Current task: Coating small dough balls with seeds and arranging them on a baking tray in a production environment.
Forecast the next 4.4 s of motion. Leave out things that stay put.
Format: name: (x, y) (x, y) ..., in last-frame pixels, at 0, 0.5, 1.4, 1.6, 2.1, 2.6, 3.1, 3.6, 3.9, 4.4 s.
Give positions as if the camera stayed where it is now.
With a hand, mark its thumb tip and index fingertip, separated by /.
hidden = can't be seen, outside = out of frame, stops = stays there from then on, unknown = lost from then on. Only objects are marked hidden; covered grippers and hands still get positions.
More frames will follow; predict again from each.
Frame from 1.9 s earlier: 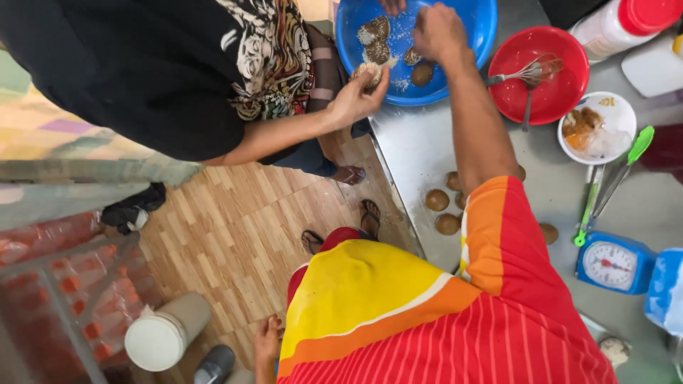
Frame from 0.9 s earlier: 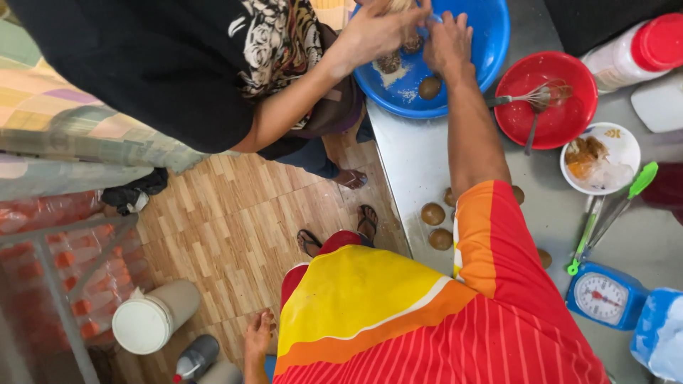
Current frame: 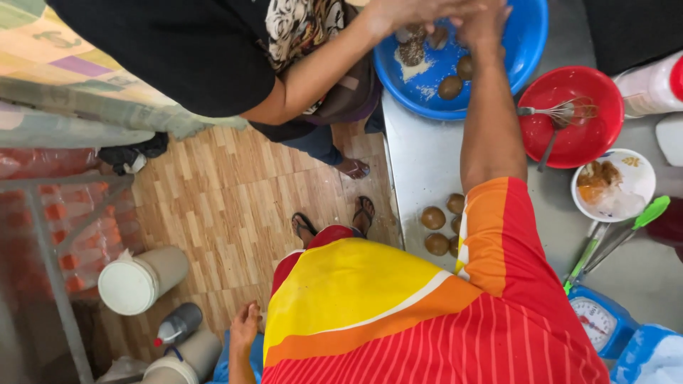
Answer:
seed-coated dough ball: hidden hidden hidden hidden (448, 68) (411, 252) hidden hidden hidden outside
left hand: (254, 301)/(256, 301) (256, 294)/(258, 291) (254, 299)/(257, 297) (252, 298)/(256, 294) (252, 298)/(255, 294) (306, 242)/(321, 225) outside outside outside outside
right hand: (464, 5)/outside (442, 74)/(435, 54) (434, 82)/(424, 64) (440, 77)/(445, 57) (444, 65)/(454, 46) (450, 211)/(417, 182) outside outside outside outside

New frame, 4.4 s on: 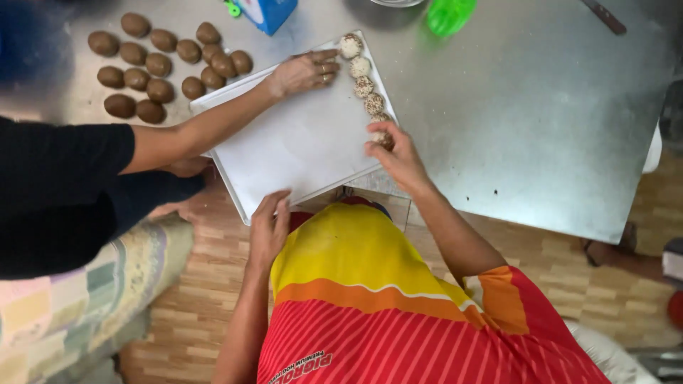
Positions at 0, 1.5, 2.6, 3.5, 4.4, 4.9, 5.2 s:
metal baking tray: (299, 133) (292, 130) (291, 129) (291, 129) (280, 136) (306, 132) (327, 121)
seed-coated dough ball: (381, 139) (327, 82) (319, 60) stops
left hand: (284, 203)/(293, 191) (258, 225)/(266, 220) (257, 233)/(264, 228) (256, 226)/(261, 224) (129, 244)/(142, 235) (115, 266)/(127, 254) (147, 265)/(162, 253)
right hand: (367, 147)/(370, 127) (322, 91)/(335, 73) (316, 41)/(315, 34) (361, 37)/(341, 30) (167, 204)/(184, 218) (217, 205)/(207, 164) (272, 216)/(240, 185)

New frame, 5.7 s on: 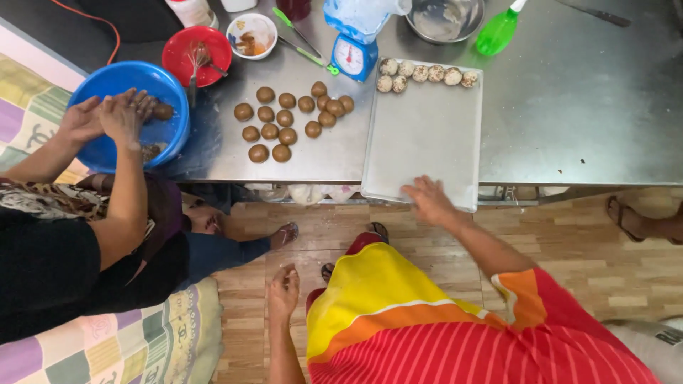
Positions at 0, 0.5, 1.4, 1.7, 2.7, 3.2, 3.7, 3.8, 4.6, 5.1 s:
seed-coated dough ball: hidden hidden hidden hidden (137, 92) (137, 92) (144, 101) (145, 103) (135, 64) (160, 88)
left hand: (294, 269)/(295, 263) (288, 319)/(295, 317) (282, 324)/(288, 322) (277, 314)/(280, 313) (305, 117)/(304, 81) (249, 270)/(259, 277) (254, 330)/(262, 337) (244, 320)/(254, 326) (260, 339)/(269, 338) (291, 357)/(300, 354)
right hand: (419, 206)/(397, 189) (341, 237)/(343, 237) (347, 190)/(355, 196) (362, 160)/(365, 176) (278, 97)/(262, 101) (169, 83)/(153, 73) (151, 119)/(148, 119) (147, 118)/(142, 118) (149, 70)/(125, 56) (168, 135)/(167, 136)

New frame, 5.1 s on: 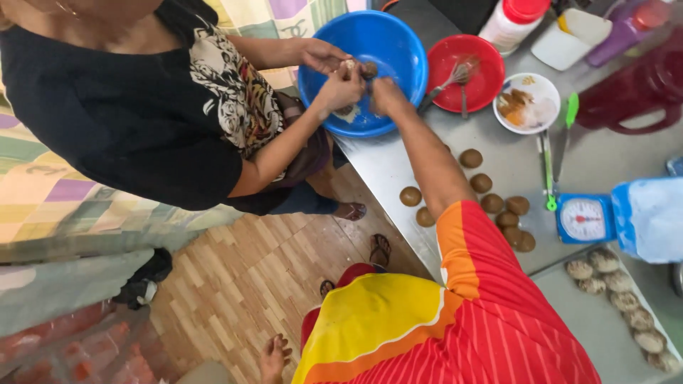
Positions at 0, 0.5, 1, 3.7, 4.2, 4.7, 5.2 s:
seed-coated dough ball: (428, 117) (422, 153) (417, 188) hidden hidden hidden (443, 360)
left hand: (276, 334)/(282, 334) (293, 355)/(295, 360) (318, 249)/(324, 240) outside outside outside (466, 313)/(501, 331)
right hand: (376, 102)/(375, 101) (381, 118)/(378, 100) (423, 187)/(409, 166) outside outside outside/(487, 377) (464, 349)/(466, 323)

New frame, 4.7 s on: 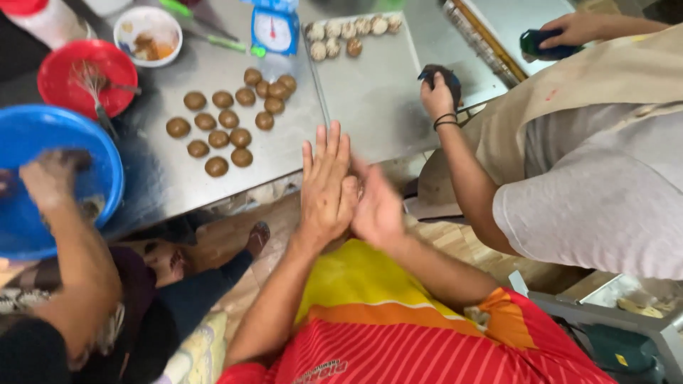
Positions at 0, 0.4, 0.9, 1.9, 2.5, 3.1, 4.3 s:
seed-coated dough ball: hidden (345, 185) hidden hidden hidden (391, 56) (362, 44)
lightly seeded dough ball: (354, 47) (354, 47) (354, 47) (354, 47) (358, 40) (350, 71) (348, 48)
left hand: (353, 184)/(350, 139) (304, 151)/(327, 127) (338, 134)/(341, 112) (402, 134)/(403, 102) (375, 58)/(365, 35) (355, 61)/(345, 55) (357, 62)/(350, 44)
right hand: (374, 164)/(347, 146) (349, 163)/(331, 156) (353, 125)/(336, 120) (396, 124)/(377, 108) (413, 80)/(411, 77) (385, 53)/(385, 40) (373, 47)/(371, 27)

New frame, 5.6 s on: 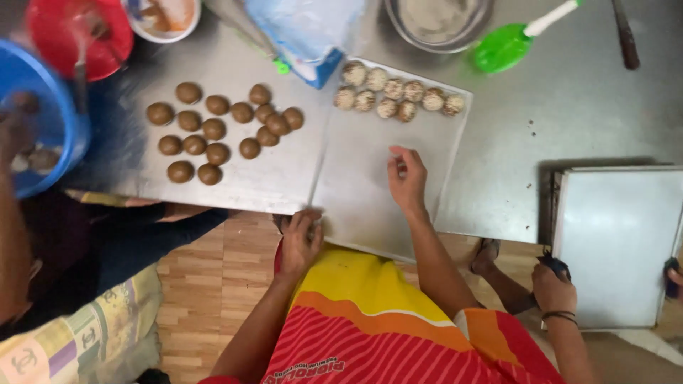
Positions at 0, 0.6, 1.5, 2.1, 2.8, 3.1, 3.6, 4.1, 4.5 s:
plain brown dough ball: (209, 174) (209, 174) (209, 174) (197, 180) hidden hidden hidden hidden (63, 122)
left hand: (319, 225)/(322, 216) (218, 244)/(221, 237) (196, 259)/(201, 249) (194, 268)/(201, 260) (197, 252)/(205, 233) (188, 264)/(195, 234) (172, 303)/(166, 267) (136, 249)/(126, 216) (169, 297)/(176, 286)
right hand: (391, 160)/(390, 149) (245, 218)/(257, 231) (199, 214)/(192, 183) (189, 195)/(186, 180) (224, 226)/(219, 213) (209, 245)/(203, 225) (203, 242)/(193, 211) (174, 233)/(167, 219) (45, 147)/(39, 123)

